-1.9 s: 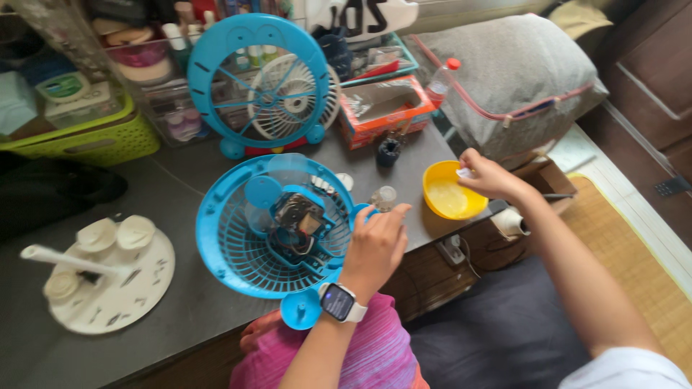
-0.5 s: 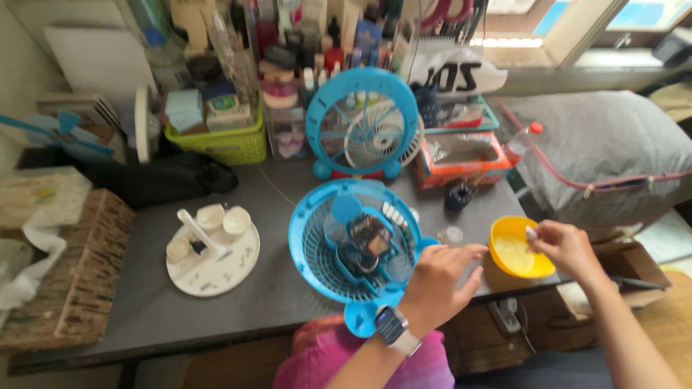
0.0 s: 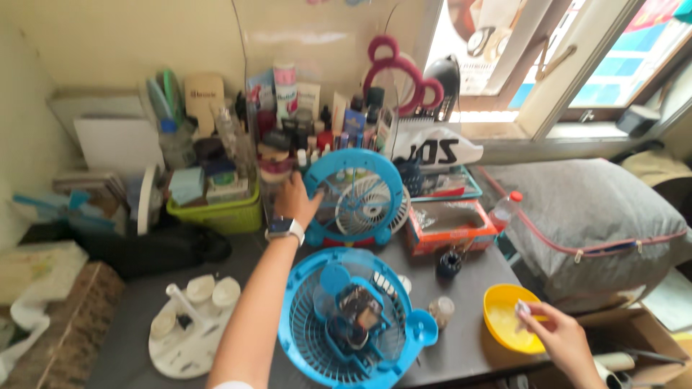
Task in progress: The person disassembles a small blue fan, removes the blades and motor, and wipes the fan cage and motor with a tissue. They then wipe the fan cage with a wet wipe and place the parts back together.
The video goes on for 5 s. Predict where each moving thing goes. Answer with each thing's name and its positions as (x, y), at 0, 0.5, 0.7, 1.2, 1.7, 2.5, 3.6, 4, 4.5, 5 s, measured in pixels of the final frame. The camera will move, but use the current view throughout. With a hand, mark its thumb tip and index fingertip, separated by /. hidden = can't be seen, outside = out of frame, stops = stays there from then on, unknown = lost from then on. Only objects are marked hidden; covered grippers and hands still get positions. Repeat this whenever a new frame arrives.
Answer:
blue spoked front fan cover: (353, 200) (355, 177) (345, 155) outside outside outside outside outside outside outside
crumpled white wet wipe: (522, 312) (525, 310) (531, 303) outside outside outside outside outside outside outside
left hand: (322, 190)/(301, 176) (321, 167)/(306, 144) (302, 134)/(273, 104) outside outside outside outside outside outside outside
right hand: (524, 318)/(522, 309) (529, 316)/(527, 305) (536, 309)/(529, 297) outside outside outside outside outside outside outside

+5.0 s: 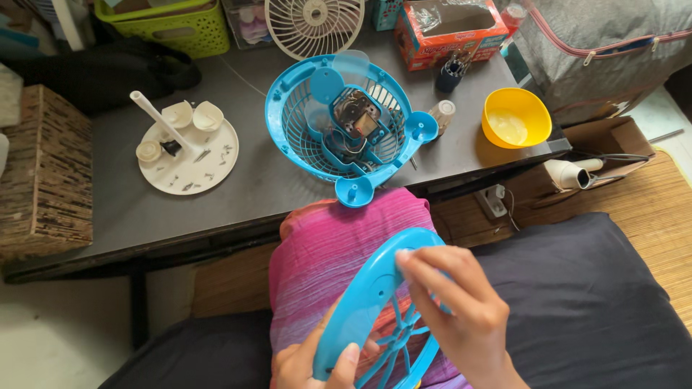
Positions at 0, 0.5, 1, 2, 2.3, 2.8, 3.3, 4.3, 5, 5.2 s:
blue spoked front fan cover: (394, 326) (393, 327) (395, 321) (406, 329) (414, 311) (397, 305) (395, 298) (401, 281) (401, 275) (409, 272)
crumpled white wet wipe: (401, 255) (389, 277) (426, 243) (408, 227) (355, 302) (461, 203) (445, 216) (404, 216) (367, 239) (351, 290)
left hand: (344, 348)/(347, 295) (342, 339)/(343, 289) (336, 331)/(343, 285) (386, 321)/(371, 272) (382, 315)/(370, 269) (346, 297)/(344, 278) (343, 290)/(340, 276) (308, 266)/(333, 253) (314, 270)/(335, 286) (308, 273)/(324, 300)
right hand: (408, 277)/(405, 258) (395, 290)/(393, 274) (431, 263)/(429, 243) (421, 252)/(410, 228) (384, 333)/(362, 310) (464, 226)/(465, 204) (457, 238)/(450, 221) (403, 233)/(404, 210) (373, 276)/(366, 255) (360, 307)/(360, 294)

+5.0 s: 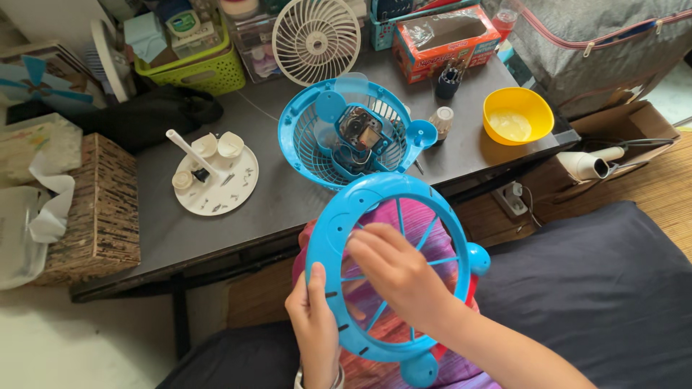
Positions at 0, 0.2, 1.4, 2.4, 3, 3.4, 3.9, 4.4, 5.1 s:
blue spoked front fan cover: (395, 268) (401, 264) (378, 259) (391, 265) (385, 272) (373, 270) (370, 273) (361, 268) (388, 282)
crumpled white wet wipe: (354, 233) (341, 278) (366, 326) (440, 293) (482, 249) (472, 226) (346, 217) (387, 207) (444, 328)
left hand: (316, 267)/(336, 282) (310, 270)/(326, 294) (294, 262)/(320, 254) (311, 263)/(337, 269) (301, 276)/(327, 276) (283, 279)/(312, 281) (290, 276)/(319, 284) (285, 281)/(316, 281) (321, 306)/(334, 279)
right hand: (362, 267)/(352, 247) (350, 293)/(346, 280) (388, 350)/(374, 344) (470, 298)/(428, 302) (495, 251)/(474, 225) (482, 232)/(479, 210) (355, 227)/(344, 219) (397, 220)/(386, 205) (454, 318)/(449, 311)

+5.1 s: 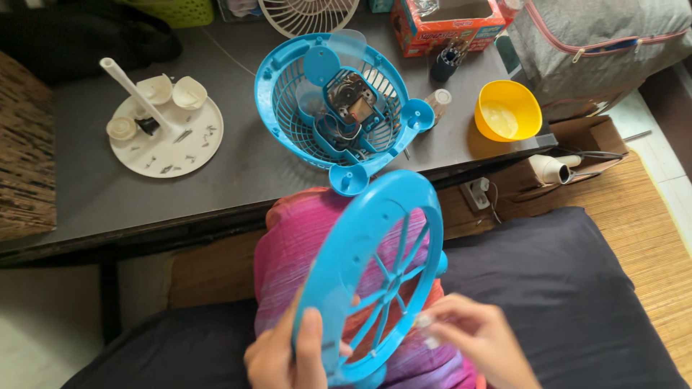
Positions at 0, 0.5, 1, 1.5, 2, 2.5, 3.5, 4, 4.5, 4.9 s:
blue spoked front fan cover: (384, 283) (381, 281) (374, 282) (375, 277) (377, 274) (374, 280) (367, 275) (370, 270) (337, 259) (361, 241)
crumpled white wet wipe: (426, 326) (421, 222) hidden hidden hidden (413, 204) (378, 252) (386, 219) (392, 191) (442, 185)
left hand: (306, 310)/(319, 275) (311, 317)/(313, 272) (305, 304)/(307, 257) (300, 296)/(306, 252) (303, 290)/(309, 251) (303, 276)/(311, 242) (297, 265)/(311, 239) (292, 242)/(319, 236) (253, 180)/(289, 171) (239, 350)/(257, 261)
right hand: (436, 316)/(432, 309) (434, 252)/(421, 226) (428, 264)/(404, 240) (410, 269)/(400, 250) (429, 237)/(411, 216) (430, 234)/(414, 212) (403, 264)/(378, 249) (406, 209)/(390, 195) (396, 193)/(392, 181) (449, 186)/(443, 175)

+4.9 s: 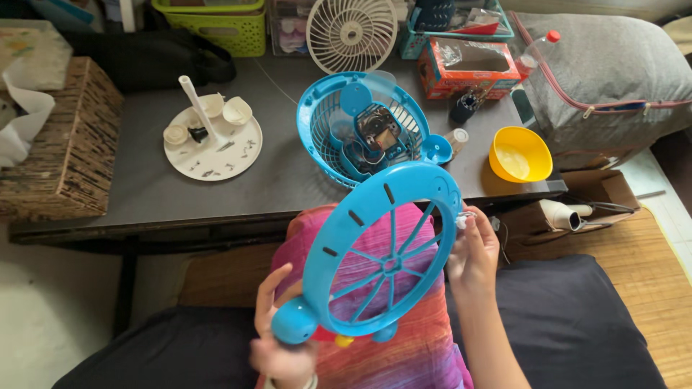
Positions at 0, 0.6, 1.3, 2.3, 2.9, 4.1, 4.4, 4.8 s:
blue spoked front fan cover: (387, 260) (380, 273) (386, 277) (386, 274) (381, 280) (380, 273) (385, 275) (382, 283)
crumpled white wet wipe: (463, 220) (472, 257) (428, 227) (408, 261) (446, 247) (389, 251) (400, 209) (395, 259)
left hand: (277, 338)/(296, 265) (338, 325)/(330, 301) (355, 328)/(351, 314) (351, 315)/(340, 303) (339, 304)/(335, 291) (350, 295)/(352, 290) (353, 298)/(357, 291) (356, 304)/(357, 299)
right hand: (469, 222)/(464, 212) (475, 264)/(495, 249) (448, 255)/(431, 230) (407, 274)/(408, 258) (454, 255)/(450, 240) (413, 279)/(390, 259) (423, 240)/(401, 221) (419, 282)/(398, 261)

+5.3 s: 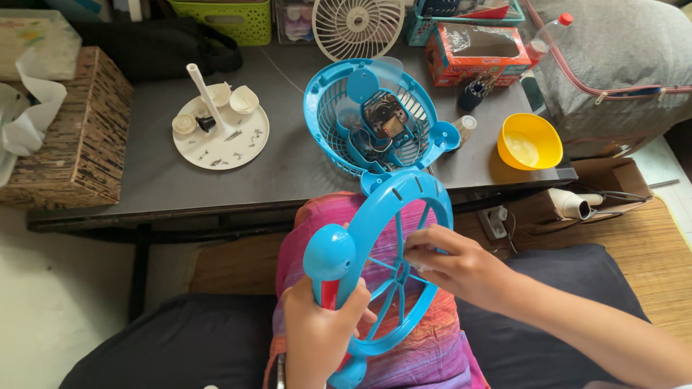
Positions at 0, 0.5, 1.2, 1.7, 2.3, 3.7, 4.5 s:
blue spoked front fan cover: (394, 269) (392, 271) (387, 262) (360, 259) (376, 248) (299, 272) (320, 254)
crumpled white wet wipe: (409, 257) (404, 251) (435, 210) (424, 214) (460, 210) (430, 218) (344, 241)
left hand: (365, 285)/(361, 281) (362, 284)/(357, 278) (330, 211)/(342, 203) (245, 264)/(278, 256) (343, 296)/(322, 258) (243, 338)/(196, 284) (288, 320)/(277, 282)
right hand: (419, 277)/(403, 259) (420, 279)/(414, 266) (446, 203)/(433, 207) (438, 211)/(425, 200) (466, 215)/(462, 201) (431, 229)/(429, 213) (361, 261)/(342, 242)

